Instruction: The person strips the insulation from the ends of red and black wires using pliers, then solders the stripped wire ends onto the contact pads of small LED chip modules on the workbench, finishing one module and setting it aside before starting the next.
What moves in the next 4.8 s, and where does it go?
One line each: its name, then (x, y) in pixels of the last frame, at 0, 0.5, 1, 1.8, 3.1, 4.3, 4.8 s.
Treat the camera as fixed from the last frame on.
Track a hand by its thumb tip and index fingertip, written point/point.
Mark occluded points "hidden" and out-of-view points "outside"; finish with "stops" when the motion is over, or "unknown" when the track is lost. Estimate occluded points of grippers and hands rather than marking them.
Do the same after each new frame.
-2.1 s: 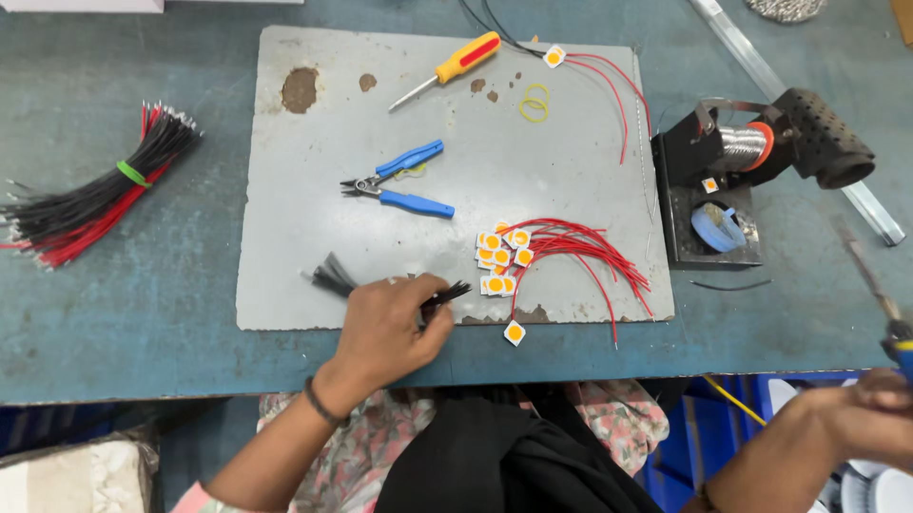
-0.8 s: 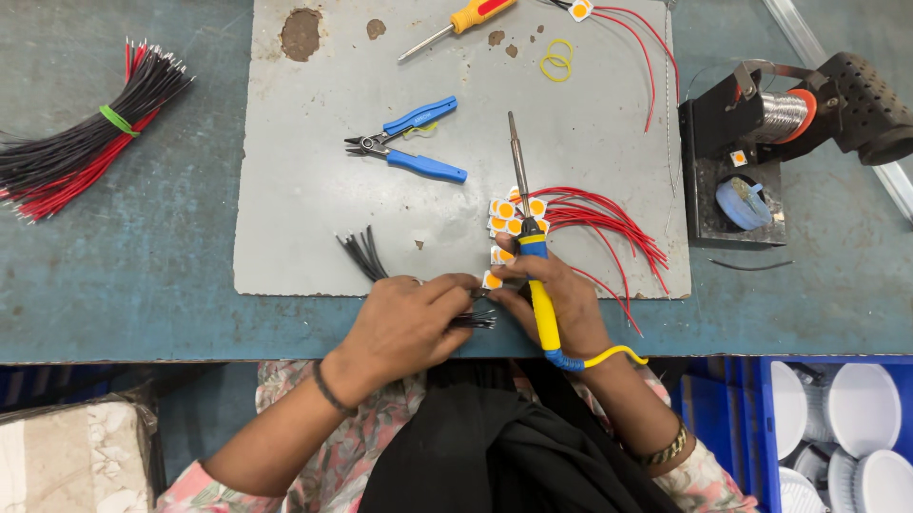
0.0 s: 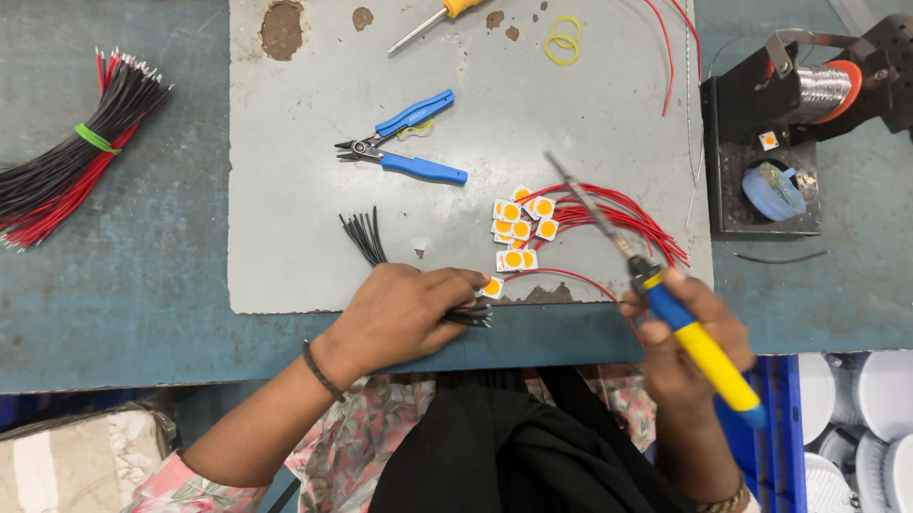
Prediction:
yellow and blue soldering iron: (652, 285) (633, 323) (605, 319) (613, 326) (596, 348) stops
right hand: (647, 323)/(667, 271) (656, 318)/(654, 308) (613, 313)/(619, 306) (611, 323)/(619, 312) (588, 349)/(601, 337) (600, 358)/(612, 345) (593, 358)/(602, 343)

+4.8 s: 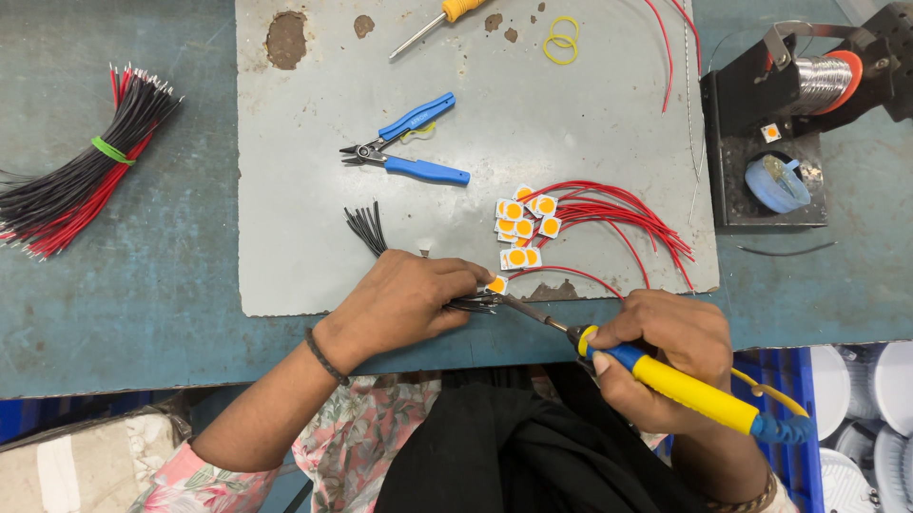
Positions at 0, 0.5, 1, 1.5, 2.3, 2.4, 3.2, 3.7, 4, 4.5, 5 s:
yellow and blue soldering iron: (602, 346) (817, 264) (855, 204) (873, 228) (642, 272) (642, 274) (836, 231) (859, 272) (820, 299) (856, 184) (784, 203)
small bunch of black wires: (408, 276) (396, 276) (397, 274) (430, 240) (450, 246) (449, 247) (416, 261) (421, 267) (423, 266) (414, 264) (412, 263)
small blue flux cup: (778, 182) (778, 182) (778, 182) (782, 208) (552, 270) (552, 272) (715, 224) (722, 221) stops
left hand: (464, 317)/(480, 285) (451, 322)/(469, 284) (456, 316)/(460, 288) (490, 255)/(486, 238) (512, 270)/(499, 258) (513, 269)/(498, 259) (467, 299)/(472, 279) (474, 307)/(494, 275) stops
right hand: (600, 354)/(609, 339) (801, 326)/(853, 276) (710, 209)/(824, 199) (727, 209)/(851, 204) (546, 300)/(602, 296) (546, 302)/(599, 300) (687, 252)/(800, 233) (810, 304)/(860, 279) (859, 337)/(872, 301) (886, 179)/(888, 181) (809, 192)/(810, 194)

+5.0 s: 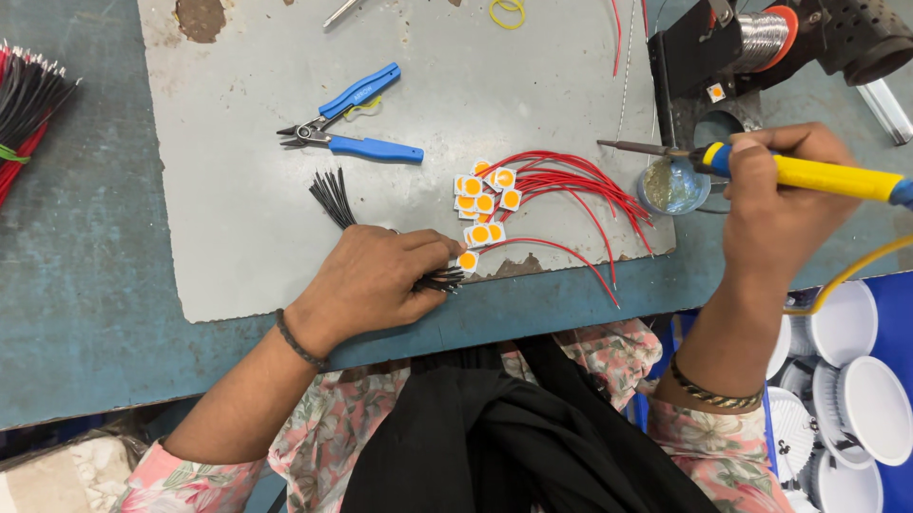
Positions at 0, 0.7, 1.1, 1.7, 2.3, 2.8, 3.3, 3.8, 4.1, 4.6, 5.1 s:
yellow and blue soldering iron: (730, 161) (760, 164) (764, 169) (603, 285) (595, 294) (592, 288) (614, 287) (655, 232) (725, 212) (519, 197) (495, 208)
small bunch of black wires: (375, 251) (380, 250) (384, 249) (388, 250) (388, 251) (389, 252) (388, 253) (389, 253) (338, 222) (327, 207) (350, 229)
LED chip module with red wire: (468, 261) (470, 259) (473, 259) (473, 256) (473, 256) (475, 257) (474, 257) (473, 258) (436, 188) (411, 137) (416, 136)
LED chip module with red wire: hidden hidden hidden hidden hidden hidden hidden hidden (484, 233) (484, 233) (452, 244)
left hand: (438, 288)/(455, 253) (441, 285)/(458, 250) (443, 285)/(460, 251) (446, 283)/(460, 255) (452, 282)/(458, 257) (454, 280)/(457, 256) (454, 280)/(459, 252) (451, 282)/(459, 258) (418, 218)/(404, 215) (404, 183)/(396, 170) (422, 236)/(418, 217)
right hand: (752, 148)/(753, 151) (777, 147)/(776, 157) (789, 158)/(789, 164) (604, 281)/(605, 265) (590, 289)/(591, 274) (589, 283)/(591, 269) (619, 285)/(620, 266) (671, 269)/(676, 215) (720, 278)/(747, 218) (492, 250)/(500, 214) (460, 262)/(475, 223)

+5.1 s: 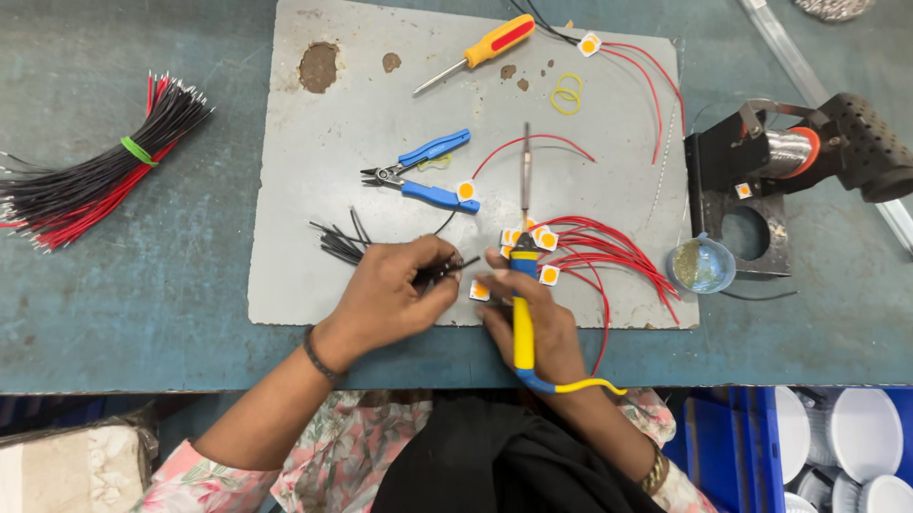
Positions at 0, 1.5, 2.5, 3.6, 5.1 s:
yellow and blue soldering iron: (525, 262) (627, 344) (600, 336) (576, 290) (658, 367)
small bunch of black wires: (391, 261) (394, 287) (395, 285) (387, 268) (397, 314)
LED chip module with red wire: (481, 289) (480, 291) (480, 289) (489, 266) (473, 278)
left hand: (455, 278)/(453, 259) (460, 319)/(461, 292) (463, 316)/(469, 288) (443, 283)/(457, 260) (473, 339)/(470, 310)
right hand: (483, 308)/(505, 274) (646, 342)/(648, 332) (602, 328)/(606, 321) (568, 333)/(570, 286) (681, 367)/(678, 349)

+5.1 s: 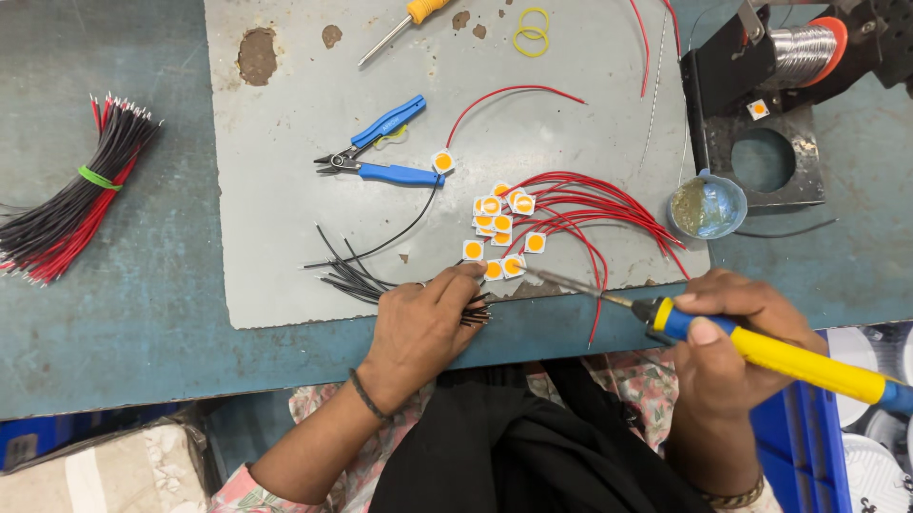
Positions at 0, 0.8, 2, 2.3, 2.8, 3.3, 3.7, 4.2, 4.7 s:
yellow and blue soldering iron: (676, 322) (605, 320) (639, 270) (574, 229) (530, 229) (534, 237) (532, 243) (533, 243) (691, 296)
small bunch of black wires: (402, 295) (402, 293) (401, 293) (376, 283) (387, 281) (404, 290) (397, 293) stops
LED chip module with red wire: (472, 251) (472, 251) (472, 251) (488, 219) (471, 238) stops
LED chip module with red wire: (494, 269) (494, 269) (494, 263) (477, 242) (472, 264) (451, 268) stops
LED chip module with red wire: (514, 265) (514, 265) (514, 265) (514, 265) (496, 274) (481, 279) (482, 285) stops
left hand: (482, 311)/(475, 282) (482, 317)/(471, 291) (479, 296)/(469, 284) (441, 262)/(436, 245) (451, 273)/(455, 254) (473, 306)/(478, 280) (473, 316)/(467, 295) stops
right hand: (700, 321)/(699, 301) (600, 317)/(602, 304) (644, 304)/(651, 263) (539, 283)/(553, 243) (502, 280)/(509, 242) (507, 283)/(515, 251) (501, 286)/(512, 256) (502, 291)/(512, 256) (730, 324)/(715, 275)

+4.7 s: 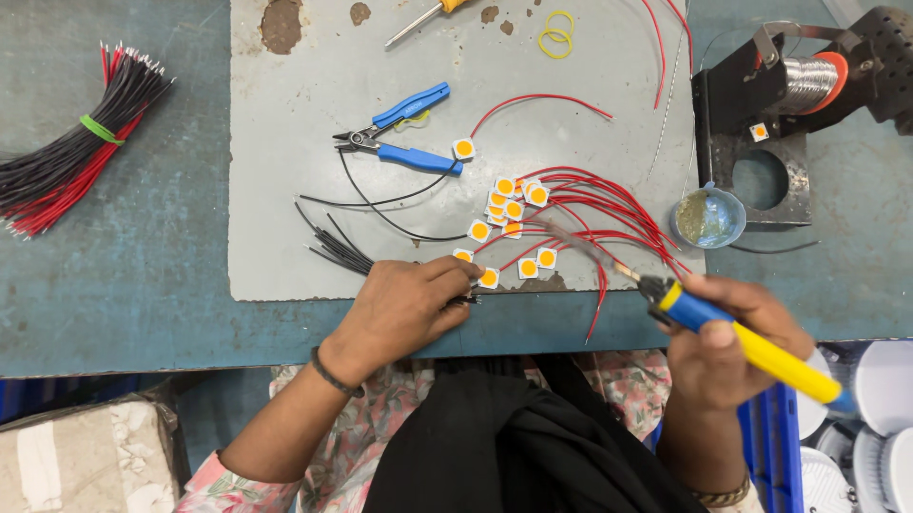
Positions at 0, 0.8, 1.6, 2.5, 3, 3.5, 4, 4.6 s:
yellow and blue soldering iron: (680, 304) (614, 318) (617, 318) (607, 323) (616, 320) (610, 318) (620, 314) (621, 232)
small bunch of black wires: (389, 278) (400, 274) (400, 272) (404, 269) (406, 270) (407, 270) (407, 269) (376, 255)
LED chip module with red wire: (489, 278) (495, 275) (496, 274) (498, 274) (500, 274) (499, 274) (500, 273) (493, 240)
left hand: (465, 307)/(467, 286) (472, 304)/(479, 276) (471, 301)/(481, 272) (471, 293)/(477, 279) (471, 291)/(477, 280) (473, 288)/(477, 280) (472, 288)/(476, 280) (458, 263)/(455, 235)
right hand: (716, 331)/(702, 285) (620, 313)/(623, 302) (623, 311)/(628, 302) (608, 322)/(612, 308) (623, 318)/(627, 306) (613, 314)/(615, 304) (631, 311)/(631, 298) (609, 277)/(612, 237)

